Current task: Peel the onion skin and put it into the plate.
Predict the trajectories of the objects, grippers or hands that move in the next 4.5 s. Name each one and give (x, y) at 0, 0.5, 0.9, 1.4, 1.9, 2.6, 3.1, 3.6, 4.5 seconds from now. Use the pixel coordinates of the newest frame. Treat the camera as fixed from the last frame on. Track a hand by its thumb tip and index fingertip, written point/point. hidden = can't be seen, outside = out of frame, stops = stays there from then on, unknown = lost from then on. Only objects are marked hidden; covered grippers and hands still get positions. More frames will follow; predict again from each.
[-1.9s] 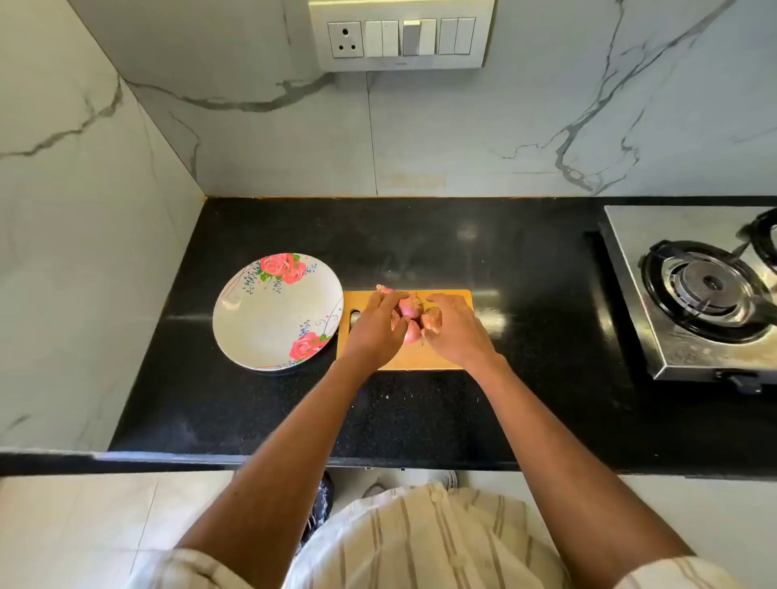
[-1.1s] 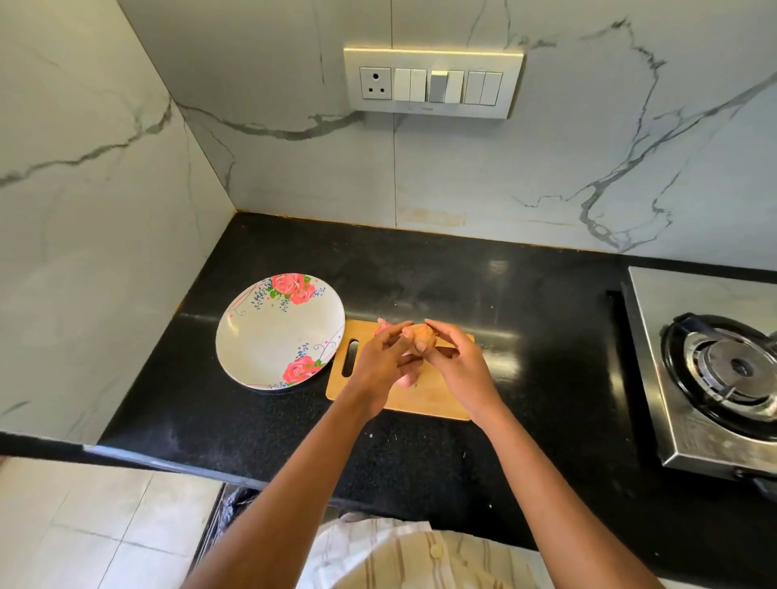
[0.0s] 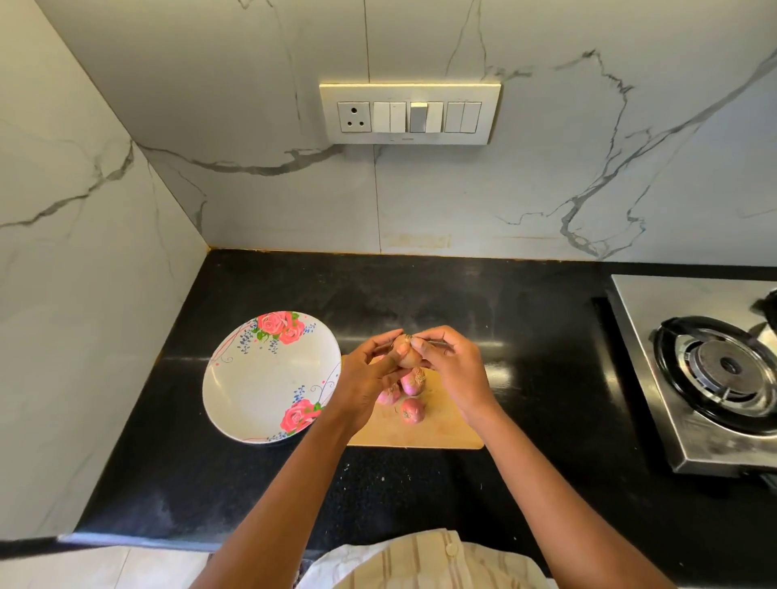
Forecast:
small onion with brown papery skin: (408, 351) (394, 353) (393, 350) (395, 352) (395, 364) stops
left hand: (405, 345)/(403, 333) (392, 345)/(395, 334) (395, 342)/(393, 329) (404, 355)/(391, 332) (403, 369)/(392, 345) (395, 366)/(400, 350) (406, 359)/(403, 340) (399, 360)/(400, 349) (399, 363)/(398, 350)
right hand: (414, 343)/(413, 341) (406, 346)/(408, 327) (408, 344)/(409, 330) (412, 347)/(416, 336) (413, 360)/(418, 345) (420, 352)/(416, 345) (413, 349)/(411, 348) (404, 362)/(404, 344) (441, 351)/(439, 352)

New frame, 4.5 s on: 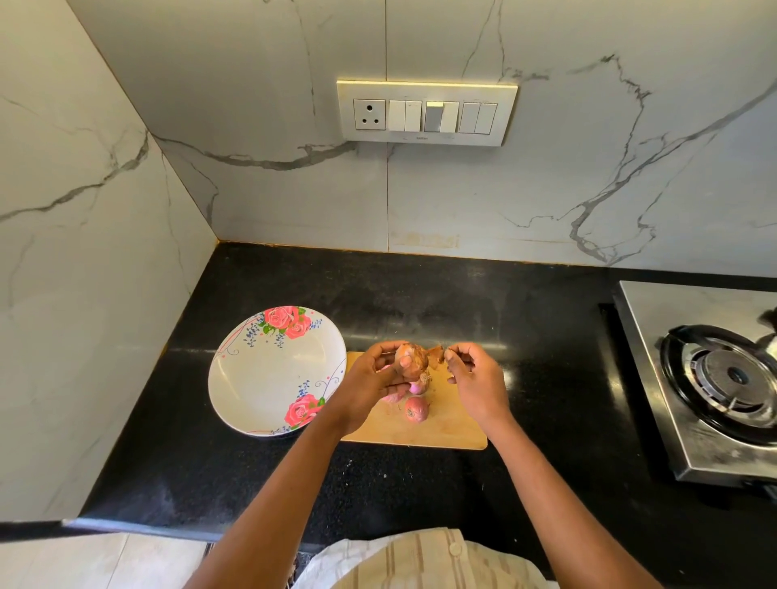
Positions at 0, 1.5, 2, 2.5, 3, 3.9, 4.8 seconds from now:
small onion with brown papery skin: (410, 361) (404, 350) (418, 348) (425, 352) (421, 345) (414, 339) (426, 348)
left hand: (410, 361)/(408, 347) (411, 351)/(405, 337) (423, 355)/(416, 337) (410, 341)/(419, 337) (423, 351)/(415, 334) (410, 339)/(410, 326) (421, 347)/(417, 330)
right hand: (451, 351)/(449, 352) (441, 383)/(438, 379) (426, 340)/(419, 331) (429, 351)/(425, 335) (427, 341)/(426, 334) (431, 342)/(426, 331) (439, 327)/(434, 333)

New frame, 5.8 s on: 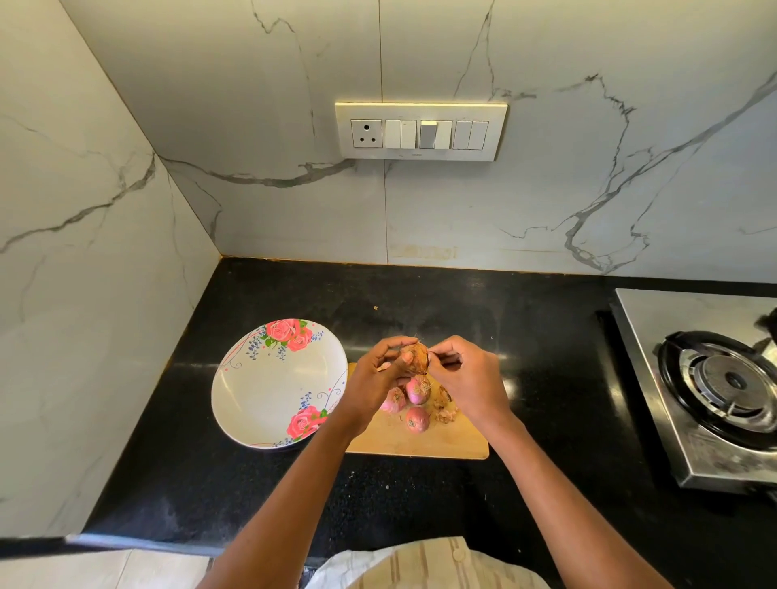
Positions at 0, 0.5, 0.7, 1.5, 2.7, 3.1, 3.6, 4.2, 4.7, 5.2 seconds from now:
right hand: (431, 360)/(430, 356) (440, 354)/(440, 350) (431, 346)/(429, 341) (445, 374)/(444, 377) (430, 365)/(426, 354) (431, 365)/(426, 355) (429, 364)/(432, 353) (434, 354)/(433, 349) (432, 353)/(435, 346) (462, 341)/(457, 337)

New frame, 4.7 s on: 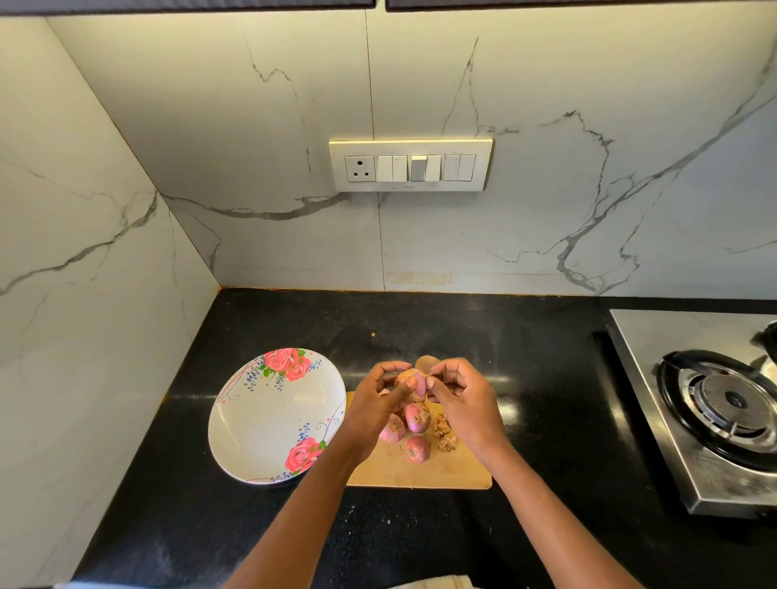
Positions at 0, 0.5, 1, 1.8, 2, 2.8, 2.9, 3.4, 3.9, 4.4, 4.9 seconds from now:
small onion with brown papery skin: (412, 384) (415, 386) (410, 383) (407, 386) (408, 390) (413, 393) (413, 392) (416, 395) (410, 394) stops
left hand: (415, 376)/(411, 365) (413, 382)/(411, 369) (405, 383)/(407, 372) (412, 384)/(407, 366) (409, 390)/(406, 372) (409, 389)/(409, 380) (410, 387)/(409, 382) (422, 393)/(413, 383) (417, 392)/(412, 380) (416, 400)/(413, 383) (420, 403)/(414, 385)
right hand: (429, 382)/(431, 375) (459, 368)/(454, 364) (442, 397)/(436, 395) (426, 393)/(423, 386) (429, 394)/(426, 385) (424, 383)/(425, 361) (425, 385)/(421, 370) (433, 387)/(430, 380) (429, 384)/(428, 381) (435, 392)/(430, 398) (441, 421)/(444, 406)

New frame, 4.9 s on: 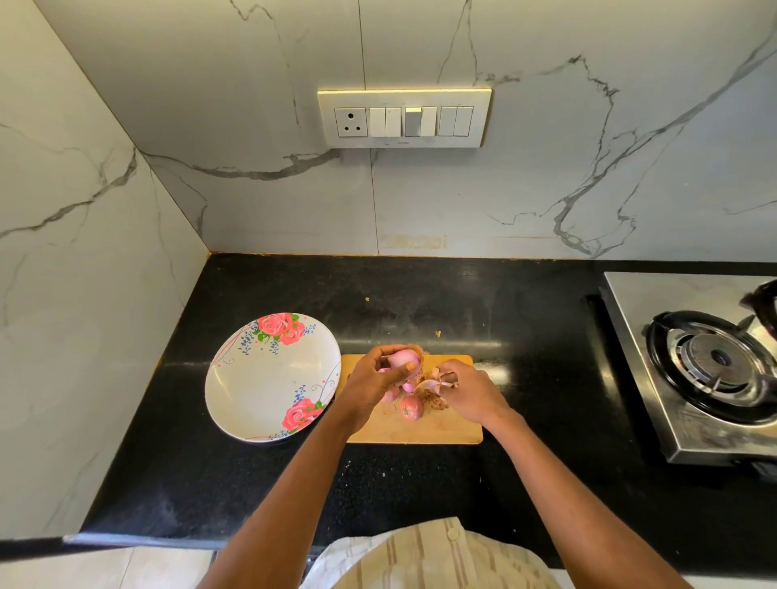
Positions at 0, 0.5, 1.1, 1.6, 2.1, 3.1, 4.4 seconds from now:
small onion with brown papery skin: (403, 363) (405, 358) (413, 356) (405, 350) (405, 342) (415, 329) (406, 326)
left hand: (414, 367)/(408, 350) (417, 368)/(401, 342) (420, 369)/(413, 340) (416, 363)/(405, 334) (417, 350)/(398, 324) (411, 334)/(406, 312) (398, 330)/(402, 315)
right hand: (435, 385)/(438, 370) (434, 365)/(433, 338) (433, 345)/(431, 346) (444, 379)/(440, 372) (422, 339)/(419, 326) (428, 333)/(425, 319) (420, 339)/(418, 318)

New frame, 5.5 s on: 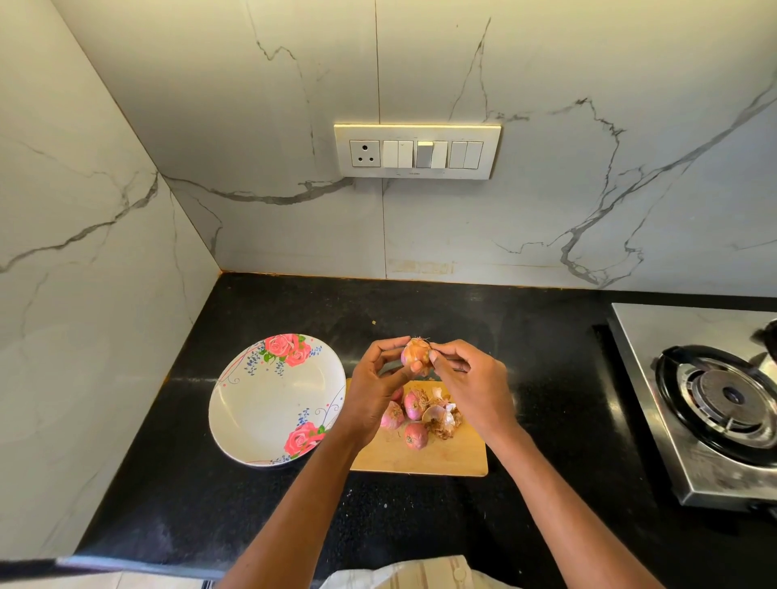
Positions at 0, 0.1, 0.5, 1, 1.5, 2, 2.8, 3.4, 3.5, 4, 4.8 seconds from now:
small onion with brown papery skin: (415, 355) (415, 356) (418, 357) (410, 361) (415, 369) (413, 364) (402, 347) (403, 332) (403, 333) (400, 335) (405, 343)
left hand: (421, 360)/(409, 338) (421, 361)/(409, 340) (421, 364)/(410, 341) (415, 364)/(399, 340) (422, 377)/(411, 354) (420, 370)/(404, 347) (394, 350)/(400, 342) (402, 330)/(400, 326) (403, 333)/(401, 328) (391, 338)/(400, 329) (399, 342)/(404, 335)
right hand: (433, 359)/(431, 349) (433, 362)/(431, 354) (440, 358)/(437, 351) (437, 364)/(430, 354) (422, 358)/(417, 356) (413, 359)/(410, 348) (438, 387)/(436, 382) (418, 345)/(421, 340) (419, 347)/(421, 342) (417, 349)/(422, 336) (422, 351)/(421, 344)

